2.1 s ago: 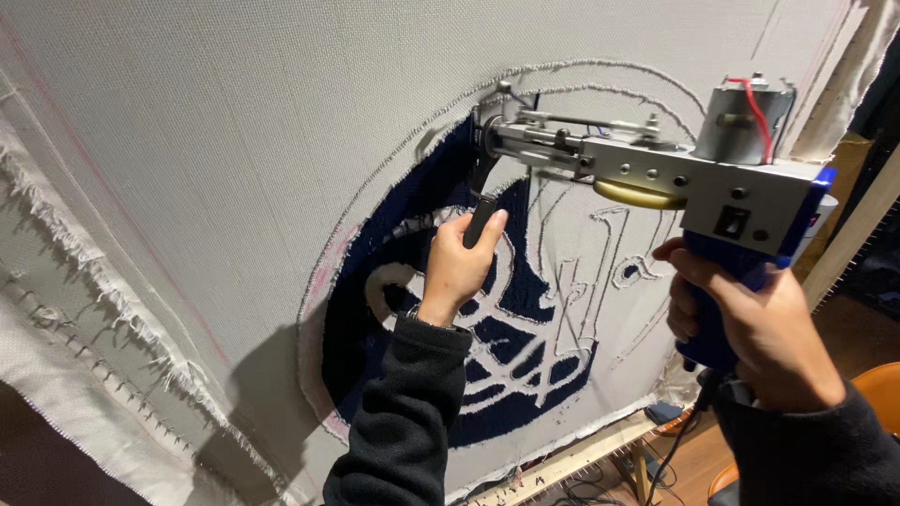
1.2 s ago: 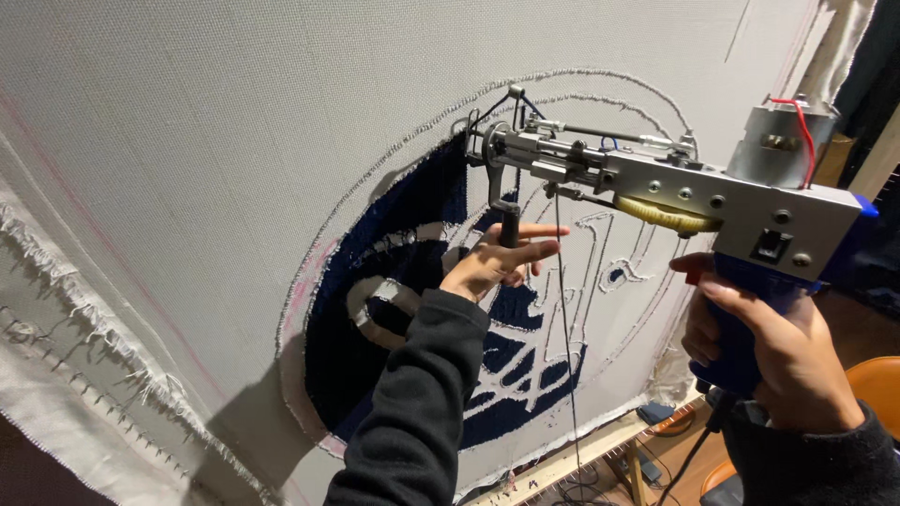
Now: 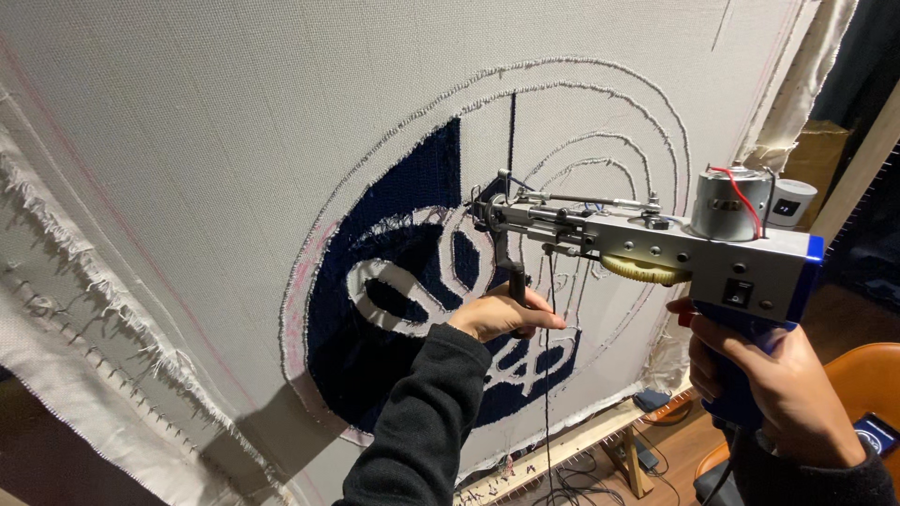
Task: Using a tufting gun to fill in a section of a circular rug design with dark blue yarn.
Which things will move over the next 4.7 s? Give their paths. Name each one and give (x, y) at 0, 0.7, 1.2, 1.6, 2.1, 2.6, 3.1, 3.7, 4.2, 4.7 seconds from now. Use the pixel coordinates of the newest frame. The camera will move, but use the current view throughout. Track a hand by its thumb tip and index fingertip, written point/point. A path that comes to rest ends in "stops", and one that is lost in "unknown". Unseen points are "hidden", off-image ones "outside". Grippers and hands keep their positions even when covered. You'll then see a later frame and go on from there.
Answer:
silver and blue tufting gun: (689, 256) (667, 248) (617, 237) (623, 241) (624, 225) (630, 202) (639, 184) (649, 161) (690, 173) (742, 220)
left hand: (563, 326)/(554, 327) (554, 320)/(551, 319) (524, 288)/(530, 276) (521, 266)/(522, 256) (511, 254)/(516, 251) (516, 235)/(515, 240) (519, 217)/(517, 223) (519, 196)/(520, 204) (545, 212)/(557, 212) (579, 246)/(574, 254)
right hand: (702, 327)/(672, 310) (678, 316)/(656, 304) (617, 292)/(603, 288) (621, 299)/(606, 295) (617, 280)/(605, 279) (629, 262)/(612, 261) (629, 246)/(618, 244) (634, 222)/(626, 225) (676, 241)/(654, 225) (737, 292)/(706, 279)

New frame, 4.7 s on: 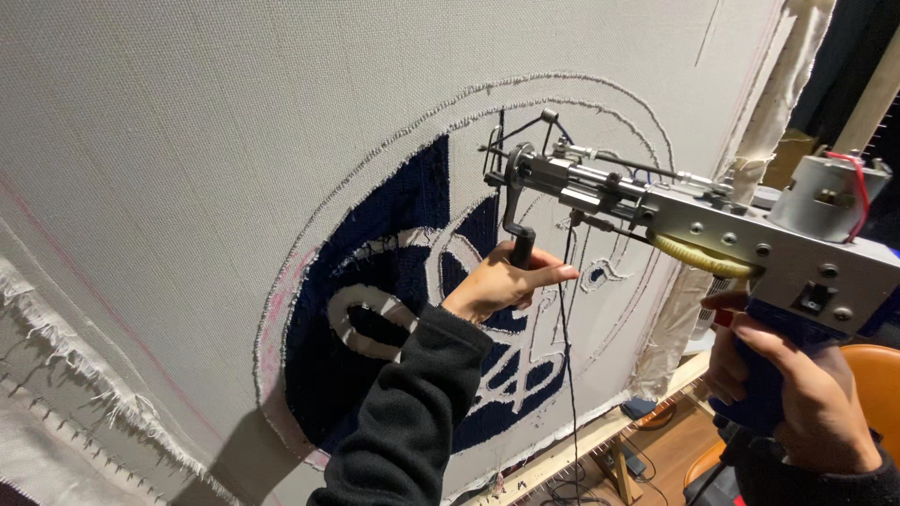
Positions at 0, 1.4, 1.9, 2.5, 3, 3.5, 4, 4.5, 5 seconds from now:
silver and blue tufting gun: (742, 247) (668, 265) (625, 255) (624, 241) (631, 217) (638, 195) (649, 173) (673, 183) (742, 234)
left hand: (573, 273)/(567, 280) (546, 317)/(548, 313) (518, 294)/(522, 283) (505, 282)/(513, 261) (507, 260)/(512, 251) (508, 241)/(512, 235) (506, 227)/(510, 218) (524, 220)/(529, 199) (576, 258)/(582, 252)
right hand: (740, 324)/(706, 307) (669, 333)/(646, 328) (622, 316)/(610, 316) (619, 303)/(606, 301) (629, 282)/(618, 281) (640, 262)/(623, 262) (639, 247)/(630, 248) (668, 255)/(640, 241) (736, 303)/(706, 283)

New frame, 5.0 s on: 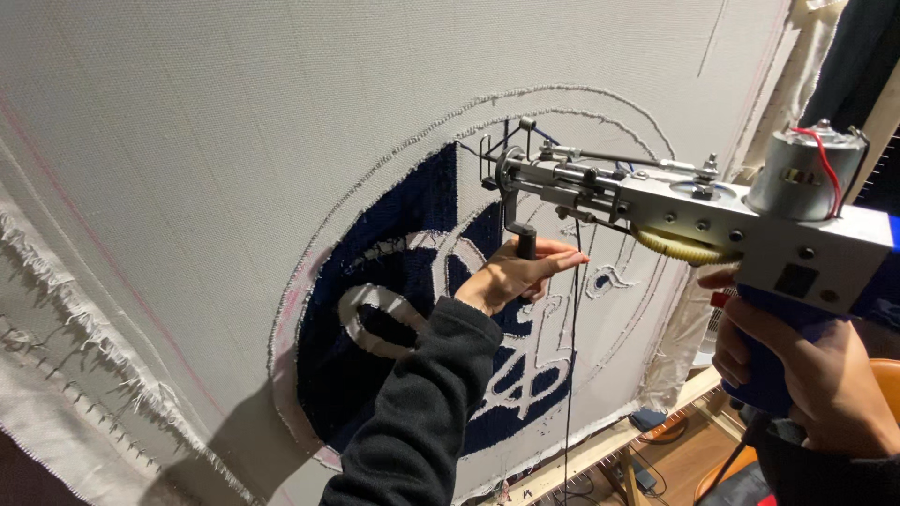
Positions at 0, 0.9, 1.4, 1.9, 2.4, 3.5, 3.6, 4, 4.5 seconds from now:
silver and blue tufting gun: (734, 236) (712, 285) (693, 298) (687, 279) (686, 276) (599, 279) (597, 283) (611, 278) (619, 264)
left hand: (577, 260)/(584, 254) (576, 326)/(573, 324) (563, 347)/(569, 346) (555, 315)/(560, 318) (555, 308)/(557, 313) (498, 284)/(500, 285) (494, 282)/(497, 285) (488, 277)/(488, 283) (487, 267)/(489, 277)
right hand: (727, 301)/(699, 283) (711, 347)/(689, 335) (703, 364)/(675, 346) (690, 340)/(670, 339) (689, 338)/(667, 336) (593, 326)/(585, 317) (594, 331)/(582, 323) (603, 329)/(597, 327) (610, 317)/(604, 314)

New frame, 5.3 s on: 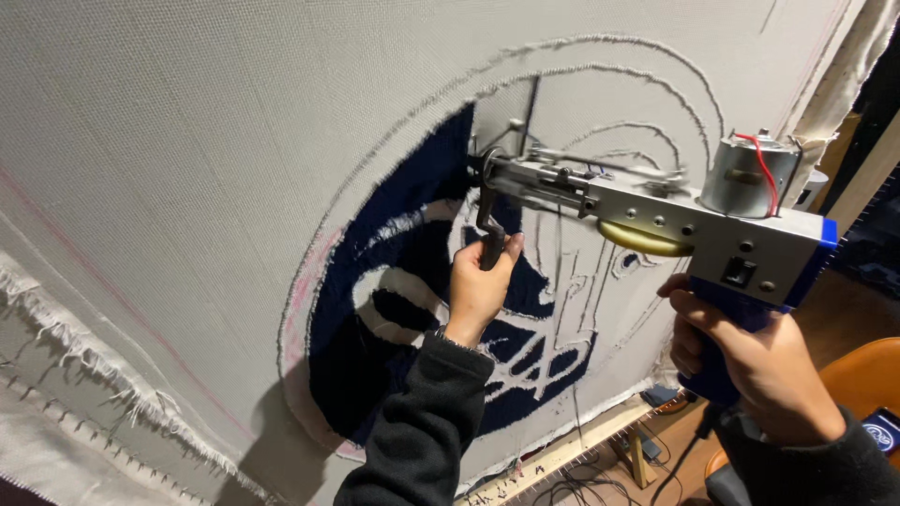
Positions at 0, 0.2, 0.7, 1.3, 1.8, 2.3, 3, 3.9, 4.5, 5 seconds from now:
silver and blue tufting gun: (693, 236) (699, 230) (706, 219) (713, 200) (725, 181) (739, 183) (801, 242) (780, 303) (765, 298) (762, 298)
left hand: (519, 239)/(518, 249) (520, 235)/(518, 245) (524, 224)/(516, 241) (530, 215)/(521, 226) (532, 200)/(522, 216) (548, 196)/(542, 197) (592, 232)/(582, 246) (595, 310)/(582, 316) (591, 304)/(582, 307) (588, 301)/(583, 303)
right hand: (681, 303)/(666, 294) (682, 296)/(667, 291) (687, 286)/(672, 282) (691, 275)/(679, 269) (702, 257)/(686, 255) (712, 260)/(678, 244) (771, 314)/(733, 306) (769, 378)/(736, 366) (756, 374)/(723, 359) (750, 371)/(718, 357)

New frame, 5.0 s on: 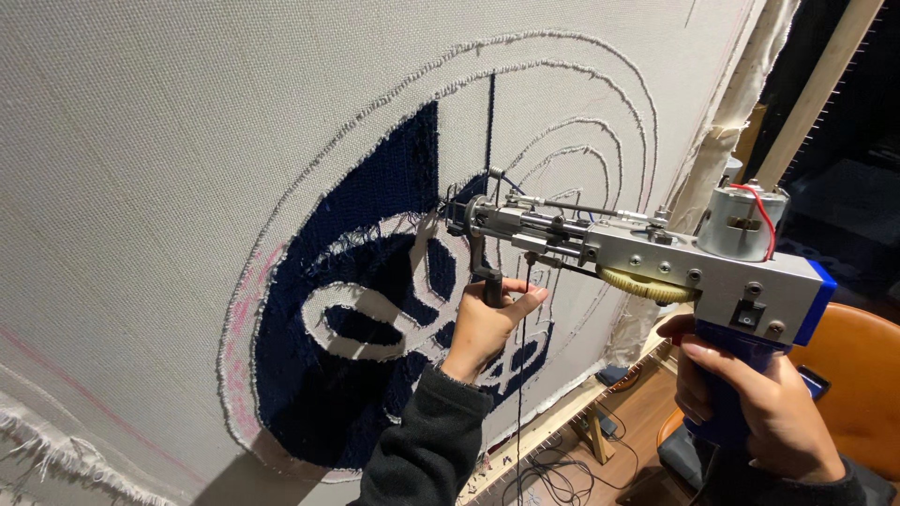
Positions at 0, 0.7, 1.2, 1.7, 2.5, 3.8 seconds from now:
silver and blue tufting gun: (696, 277) (636, 261) (633, 265) (626, 260) (641, 230) (662, 183)
left hand: (542, 292)/(536, 295) (506, 268)/(501, 272) (455, 289)/(465, 286) (443, 280)/(450, 290) (440, 259)/(431, 284) (451, 227)/(452, 233)
right hand: (691, 346)/(663, 336) (627, 325)/(607, 310) (619, 324)/(599, 315) (618, 325)/(603, 316) (632, 295)/(615, 292) (648, 257)/(635, 252)

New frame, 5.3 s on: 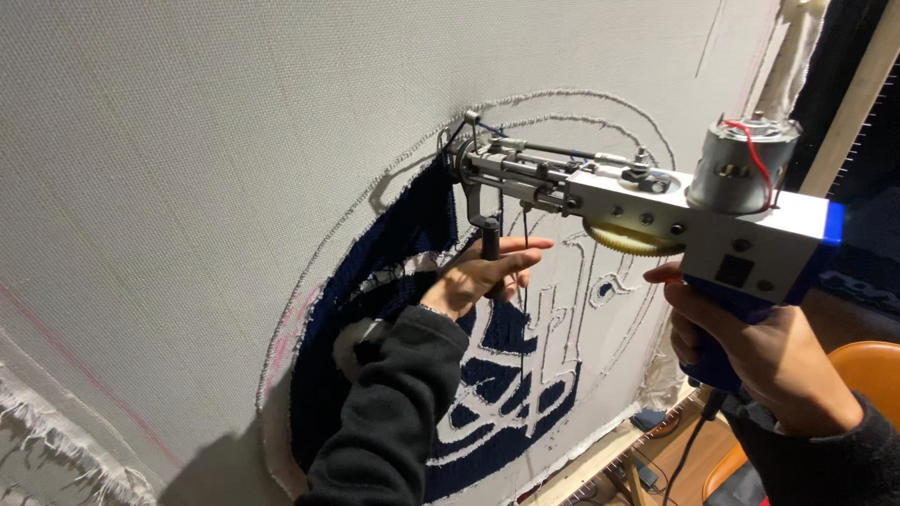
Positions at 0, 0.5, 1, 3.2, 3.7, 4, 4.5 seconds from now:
silver and blue tufting gun: (686, 225) (762, 264) (889, 334) outside outside outside outside
left hand: (537, 257)/(551, 243) (579, 279)/(585, 282) (679, 370)/(672, 365) outside outside outside outside
right hand: (673, 287)/(652, 278) (740, 323)/(722, 307) (889, 404)/(836, 388) unknown

